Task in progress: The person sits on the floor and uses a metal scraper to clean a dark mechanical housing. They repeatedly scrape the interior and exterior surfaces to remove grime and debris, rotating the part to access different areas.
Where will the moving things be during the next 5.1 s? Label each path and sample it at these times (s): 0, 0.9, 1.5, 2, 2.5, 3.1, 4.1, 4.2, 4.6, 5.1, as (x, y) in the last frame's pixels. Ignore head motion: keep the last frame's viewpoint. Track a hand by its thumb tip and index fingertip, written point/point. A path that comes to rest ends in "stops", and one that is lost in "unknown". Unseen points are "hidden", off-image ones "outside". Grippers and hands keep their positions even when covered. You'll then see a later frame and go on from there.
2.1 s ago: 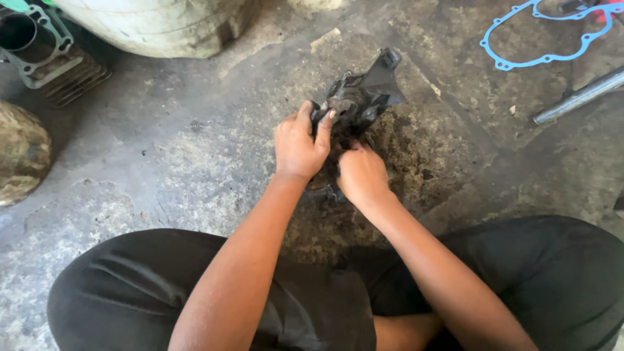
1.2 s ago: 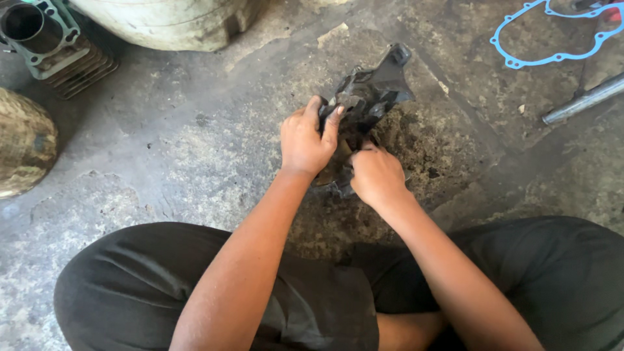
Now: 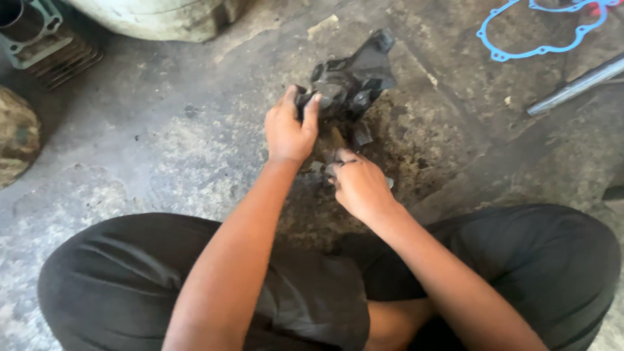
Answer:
dark mechanical housing: (340, 100) (345, 98) (343, 97) (344, 97) (343, 100) (343, 102) (341, 95) (342, 95) (338, 102) (328, 95)
left hand: (317, 96)/(303, 96) (321, 95)/(306, 95) (319, 94)/(304, 93) (321, 93)/(307, 95) (320, 95)/(306, 96) (322, 96)/(305, 90) (319, 93)/(306, 96) (318, 94)/(307, 96) (313, 100)/(301, 99) (299, 97)/(289, 101)
right hand: (335, 180)/(331, 175) (336, 180)/(326, 162) (340, 188)/(328, 170) (342, 185)/(332, 164) (344, 180)/(334, 166) (335, 163)/(335, 157) (337, 165)/(335, 157) (336, 167)/(333, 158) (329, 169)/(325, 160) (332, 166)/(332, 152)

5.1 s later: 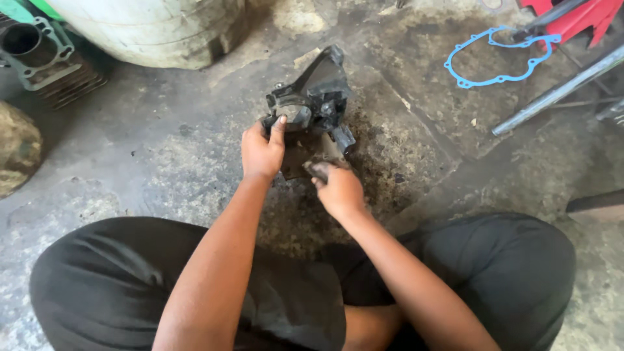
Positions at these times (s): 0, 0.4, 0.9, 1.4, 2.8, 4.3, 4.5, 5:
dark mechanical housing: (310, 117) (291, 118) (278, 121) (295, 129) (293, 144) (294, 139) (291, 138) (278, 132)
flat metal scraper: (330, 158) (334, 155) (332, 155) (346, 156) (329, 165) (348, 152) (353, 159) (333, 162)
left hand: (284, 118)/(277, 122) (264, 129)/(266, 134) (235, 122)/(204, 110) (280, 123)/(238, 85) (295, 157)/(233, 153) (295, 156)/(233, 152) (276, 151)/(224, 124) (258, 131)/(216, 127)
right hand: (315, 179)/(315, 167) (330, 177)/(330, 161) (329, 171)/(329, 156) (349, 160)/(349, 149) (324, 168)/(323, 169) (347, 159)/(353, 155) (356, 173)/(355, 151) (344, 184)/(345, 162)

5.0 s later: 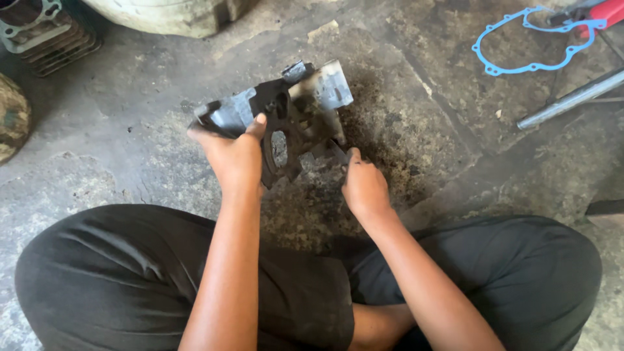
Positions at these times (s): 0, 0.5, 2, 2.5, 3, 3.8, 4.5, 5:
dark mechanical housing: (283, 119) (281, 121) (306, 127) (309, 131) (320, 130) (320, 127) (323, 127) (340, 128)
flat metal scraper: (340, 153) (342, 149) (373, 127) (339, 162) (327, 165) (329, 170) (335, 153) (318, 180)
left hand: (261, 117)/(214, 111) (254, 121)/(210, 118) (279, 120)/(241, 105) (285, 120)/(249, 106) (311, 129)/(264, 100) (314, 131)/(264, 86) (313, 132)/(267, 85) (323, 125)/(281, 88)
right hand: (352, 178)/(354, 154) (345, 156)/(349, 153) (375, 129)/(371, 135) (337, 169)/(345, 149) (323, 171)/(324, 160) (312, 173)/(314, 162) (321, 171)/(317, 169) (318, 170)/(315, 170)

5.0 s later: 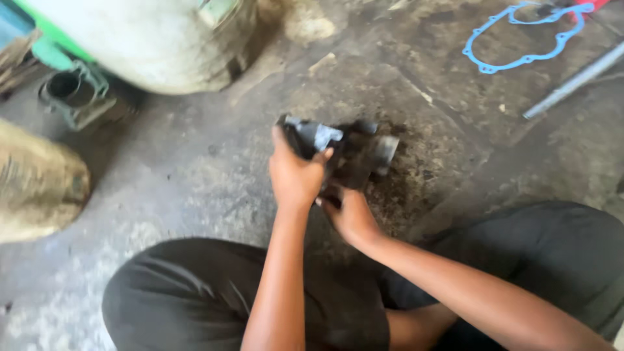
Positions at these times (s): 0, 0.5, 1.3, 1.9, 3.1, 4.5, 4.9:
dark mechanical housing: (339, 150) (324, 156) (308, 150) (314, 150) (350, 141) (355, 143) (305, 133)
flat metal scraper: (330, 200) (344, 194) (372, 171) (334, 160) (424, 143) (391, 154) (433, 133)
left hand: (324, 150)/(282, 126) (313, 155)/(271, 136) (276, 154)/(258, 156) (285, 156)/(274, 158) (309, 166)/(265, 118) (320, 179)/(315, 144) (288, 157)/(241, 152)
right hand: (328, 191)/(326, 191) (348, 201)/(355, 194) (372, 178)/(378, 169) (337, 177)/(337, 164) (411, 155)/(414, 148) (387, 161)/(401, 135) (421, 129)/(441, 120)

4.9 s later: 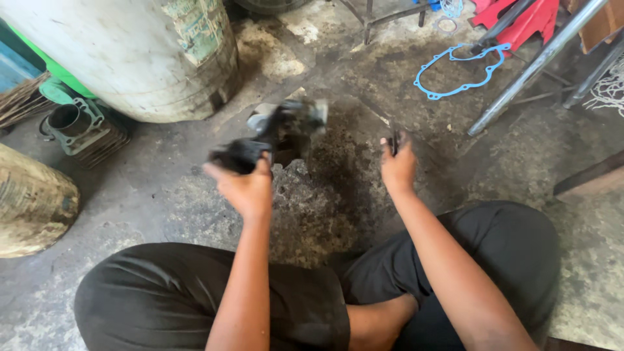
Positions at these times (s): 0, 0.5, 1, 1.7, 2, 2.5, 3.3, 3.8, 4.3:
dark mechanical housing: (276, 135) (263, 122) (271, 108) (296, 111) (309, 125) (299, 131) (301, 126) (298, 130) (296, 131)
flat metal scraper: (395, 141) (398, 131) (369, 128) (308, 168) (292, 162) (322, 134) (319, 144) (318, 140) (315, 141)
left hand: (262, 155)/(222, 149) (238, 147)/(223, 147) (240, 135)/(229, 131) (255, 137)/(234, 132) (277, 140)/(244, 131) (295, 149)/(259, 125) (289, 148)/(255, 113) stops
right hand: (384, 138)/(401, 130) (390, 132)/(403, 121) (366, 129)/(370, 124) (317, 177)/(295, 164) (305, 172)/(288, 154) (331, 145)/(323, 128) (318, 151)/(320, 138) (327, 149)/(319, 136) (327, 152)/(317, 138)

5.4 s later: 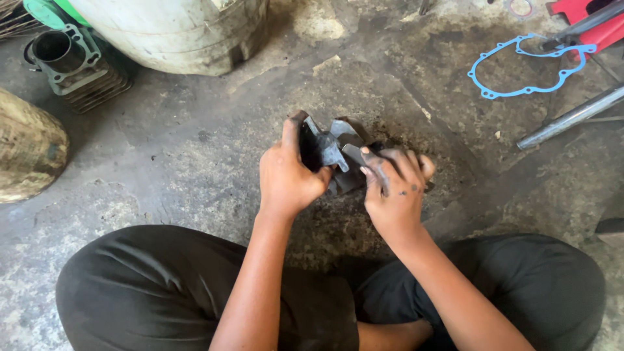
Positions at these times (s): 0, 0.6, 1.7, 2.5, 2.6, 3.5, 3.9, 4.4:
dark mechanical housing: (334, 154) (331, 155) (346, 148) (296, 132) (294, 133) (299, 151) (301, 164) (304, 164)
flat metal scraper: (361, 157) (351, 143) (428, 125) (437, 127) (436, 130) (333, 194) (333, 206) (339, 183)
left hand: (326, 165)/(300, 114) (322, 158)/(287, 115) (332, 165)/(299, 123) (311, 210)/(316, 176) (307, 196)/(315, 169) (316, 130)/(300, 92) (323, 145)/(308, 106) (326, 147)/(310, 104)
right hand: (368, 170)/(364, 155) (368, 169)/(353, 141) (425, 135)/(436, 117) (429, 135)/(444, 122) (429, 137)/(442, 124) (335, 204)/(336, 191) (327, 215)/(330, 209) (341, 193)/(346, 189)

